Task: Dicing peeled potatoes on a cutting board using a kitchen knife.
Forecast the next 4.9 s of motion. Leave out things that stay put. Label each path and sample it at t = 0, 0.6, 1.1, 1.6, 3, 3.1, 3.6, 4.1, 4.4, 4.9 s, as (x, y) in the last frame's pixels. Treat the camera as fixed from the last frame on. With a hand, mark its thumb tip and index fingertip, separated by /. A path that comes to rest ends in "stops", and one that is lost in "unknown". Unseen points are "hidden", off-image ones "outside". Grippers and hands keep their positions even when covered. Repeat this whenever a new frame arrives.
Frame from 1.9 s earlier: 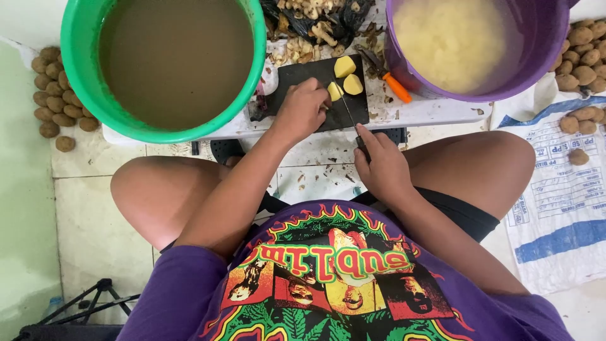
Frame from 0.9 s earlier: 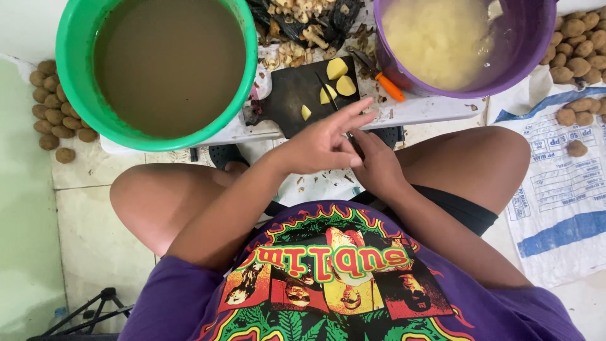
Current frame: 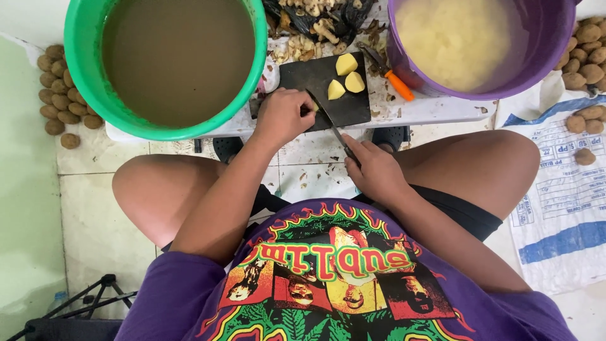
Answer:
left hand: (310, 111)/(307, 113) (311, 110)/(306, 113) (309, 108)/(305, 112) (311, 115)/(307, 100) (320, 113)/(321, 105) (313, 110)/(312, 104) (311, 114)/(306, 109) stops
right hand: (349, 161)/(345, 135) (350, 161)/(345, 136) (350, 167)/(345, 145) (359, 164)/(348, 143) (356, 157)/(354, 132) (355, 157)/(352, 133) (350, 163)/(345, 138) (350, 165)/(346, 140) (350, 166)/(345, 142) (349, 168)/(345, 147)

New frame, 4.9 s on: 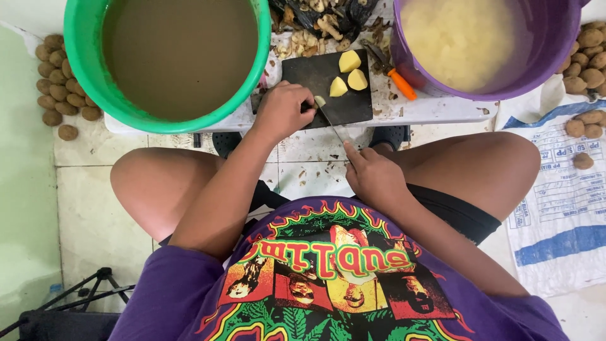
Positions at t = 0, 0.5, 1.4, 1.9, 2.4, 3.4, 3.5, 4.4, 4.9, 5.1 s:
kitchen knife with dark handle: (334, 130) (347, 123) (346, 123) (347, 123) (332, 96) (331, 128) (331, 127) (332, 133) (337, 130) (340, 125)
left hand: (310, 111)/(310, 106) (317, 113)/(316, 98) (326, 135)/(327, 117) (328, 133)/(338, 129) (370, 138)/(370, 103) (311, 112)/(311, 108) (311, 113)/(309, 108) (310, 112)/(310, 107) (308, 113)/(317, 99) (309, 103)/(316, 98)
right hand: (350, 167)/(347, 146) (361, 158)/(359, 131) (364, 156)/(362, 132) (363, 156)/(361, 133) (359, 155)/(359, 143) (345, 161)/(342, 138) (345, 161)/(343, 138) (346, 168)/(344, 149) (355, 166)/(348, 145) (358, 162)/(352, 141)

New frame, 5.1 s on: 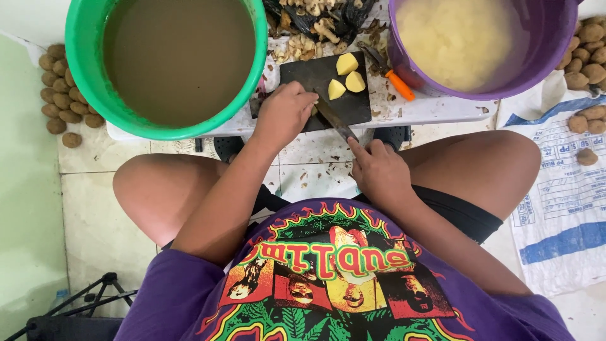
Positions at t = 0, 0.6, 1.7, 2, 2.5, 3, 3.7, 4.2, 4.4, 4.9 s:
kitchen knife with dark handle: (340, 126) (327, 111) (330, 128) (330, 126) (330, 127) (330, 127) (330, 120) (329, 122) (329, 125) (333, 133)
left hand: (309, 104)/(315, 99) (363, 179)/(392, 104) (309, 112)/(310, 114) stops
right hand: (358, 162)/(352, 141) (357, 171)/(351, 161) (344, 162)/(342, 140) (344, 162)/(343, 141) (340, 166)/(341, 144) (342, 164)/(342, 143) (342, 154)/(342, 132) (341, 157)/(339, 135) (341, 160)/(340, 140) (348, 167)/(346, 147)

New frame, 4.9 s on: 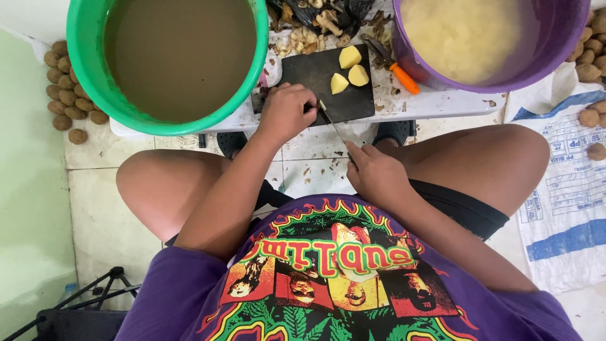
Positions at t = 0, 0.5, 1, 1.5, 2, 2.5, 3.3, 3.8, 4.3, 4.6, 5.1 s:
kitchen knife with dark handle: (336, 130) (353, 114) (354, 110) (342, 104) (345, 112) (346, 112) (339, 109) (362, 99) (354, 105) (344, 112) (338, 118)
peeled potato chunk: (338, 83) (338, 83) (338, 83) (338, 83) (338, 83) (338, 83) (338, 83) (338, 83) (326, 91) (314, 94) (317, 98)
left hand: (312, 108)/(311, 110) (323, 110)/(323, 91) (327, 105)/(329, 99) (350, 181)/(376, 97) (312, 103)/(318, 96) (318, 106)/(320, 110) (347, 175)/(381, 108) (333, 100)/(342, 69) (327, 99)/(331, 81) (317, 105)/(315, 94) (315, 106)/(317, 95)
right hand: (351, 164)/(349, 144) (364, 151)/(363, 125) (360, 147)/(363, 123) (358, 163)/(359, 147) (354, 148)/(356, 125) (355, 145)/(356, 124) (353, 160)/(354, 145) (365, 136)/(369, 114) (359, 141)/(361, 119) (352, 147)/(354, 126) (347, 151)/(348, 131)

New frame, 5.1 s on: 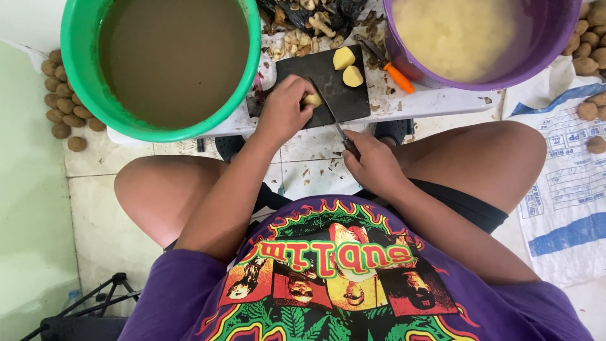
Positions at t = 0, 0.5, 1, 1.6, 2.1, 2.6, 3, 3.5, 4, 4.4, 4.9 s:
kitchen knife with dark handle: (334, 118) (333, 119) (332, 119) (337, 125) (342, 123) (348, 121) (336, 113) (338, 114) (333, 119) stops
thin potato slice: hidden hidden hidden hidden (322, 97) (341, 110) (480, 43) hidden hidden hidden hidden
left hand: (311, 108)/(312, 96) (311, 101)/(313, 97) (311, 100)/(311, 97) (312, 101)/(319, 91) (314, 100)/(316, 96) (334, 119)/(336, 119) (372, 188)/(411, 97) (313, 95)/(310, 91) (304, 97)/(306, 93) stops
right hand: (344, 152)/(345, 132) (345, 152)/(346, 132) (345, 155)/(345, 133) (354, 163)/(354, 143) (360, 162)/(357, 139) (363, 154)/(361, 132) (356, 163)/(360, 129) (353, 152)/(351, 129) (350, 155)/(348, 135) stops

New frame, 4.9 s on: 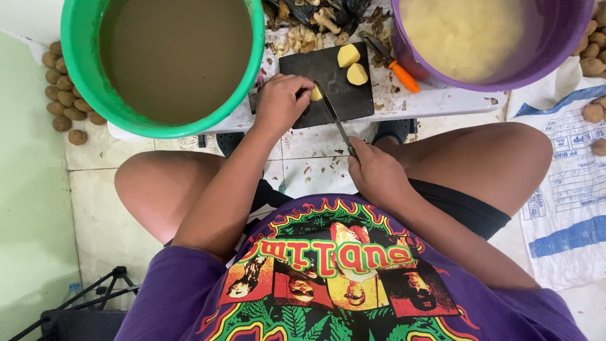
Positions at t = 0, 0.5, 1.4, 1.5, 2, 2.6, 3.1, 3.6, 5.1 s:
thin potato slice: hidden hidden (319, 94) (321, 90) (376, 193) hidden hidden hidden hidden
left hand: (306, 92)/(312, 90) (306, 92)/(311, 90) (312, 95)/(317, 91) (315, 90)/(318, 90) (358, 179)/(368, 185) (329, 105)/(325, 55) (306, 94)/(310, 91) (306, 94)/(310, 92) (314, 99)/(314, 101)
right hand: (353, 157)/(352, 137) (351, 159)/(350, 140) (356, 161)/(355, 140) (359, 159)/(358, 137) (351, 158)/(364, 145) (358, 154)/(361, 131) (353, 156)/(352, 134) (351, 156)/(351, 136) (354, 159)/(355, 139)

